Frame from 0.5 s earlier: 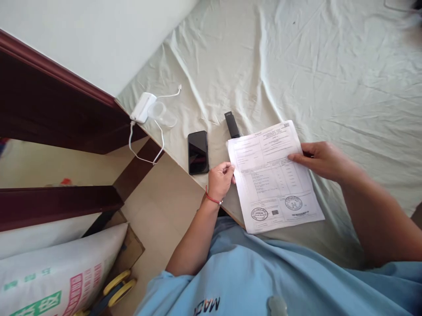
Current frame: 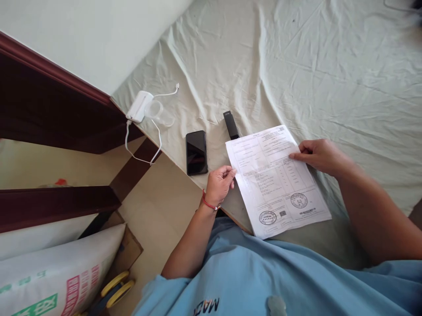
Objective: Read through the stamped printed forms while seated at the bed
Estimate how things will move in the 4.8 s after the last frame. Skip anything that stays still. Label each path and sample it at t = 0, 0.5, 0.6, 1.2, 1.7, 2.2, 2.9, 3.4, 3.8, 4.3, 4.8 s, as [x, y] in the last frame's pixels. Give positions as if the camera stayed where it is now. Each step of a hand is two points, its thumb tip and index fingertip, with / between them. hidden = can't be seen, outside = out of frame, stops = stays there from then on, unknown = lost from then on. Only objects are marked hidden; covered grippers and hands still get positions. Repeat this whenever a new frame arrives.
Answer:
left hand: [239, 169]/[237, 175] [241, 170]/[238, 175] [242, 171]/[240, 174] [244, 173]/[242, 184] [246, 172]/[241, 183] [240, 171]/[239, 180] [239, 166]/[231, 178] [239, 165]/[233, 177] [238, 164]/[232, 175] [239, 164]/[234, 174] [234, 155]/[227, 163]
right hand: [286, 155]/[304, 158] [266, 141]/[255, 135] [255, 141]/[245, 137] [250, 137]/[249, 145] [245, 142]/[248, 150] [282, 132]/[279, 119] [291, 138]/[292, 148] [289, 139]/[288, 146] [289, 144]/[287, 147] [289, 144]/[289, 150] [291, 143]/[293, 151]

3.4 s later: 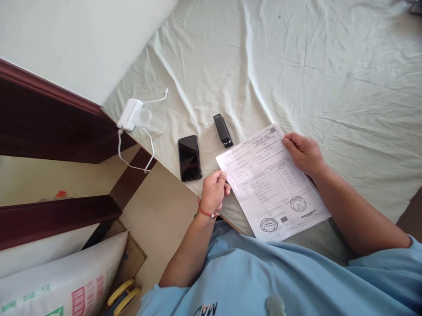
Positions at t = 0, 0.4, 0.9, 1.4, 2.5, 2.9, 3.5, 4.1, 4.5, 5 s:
left hand: [231, 169]/[227, 180] [230, 168]/[226, 179] [232, 168]/[228, 178] [224, 160]/[220, 167] [222, 160]/[222, 171] [221, 161]/[222, 170] [220, 157]/[220, 160] [221, 157]/[221, 158] [225, 153]/[219, 155] [226, 150]/[227, 151]
right hand: [281, 139]/[281, 145] [280, 145]/[280, 147] [281, 144]/[282, 150] [283, 143]/[286, 150] [285, 142]/[285, 148] [285, 142]/[284, 147] [276, 138]/[280, 146] [277, 136]/[281, 144] [277, 135]/[280, 142] [262, 127]/[250, 118]

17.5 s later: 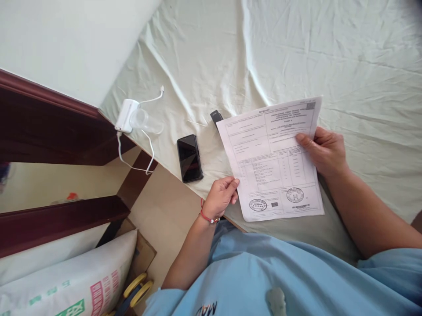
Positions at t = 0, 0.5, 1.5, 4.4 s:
left hand: [244, 177]/[239, 189] [246, 184]/[243, 194] [250, 192]/[245, 203] [250, 192]/[243, 201]
right hand: [294, 136]/[292, 134] [294, 135]/[291, 133] [296, 133]/[295, 134] [298, 144]/[301, 144]

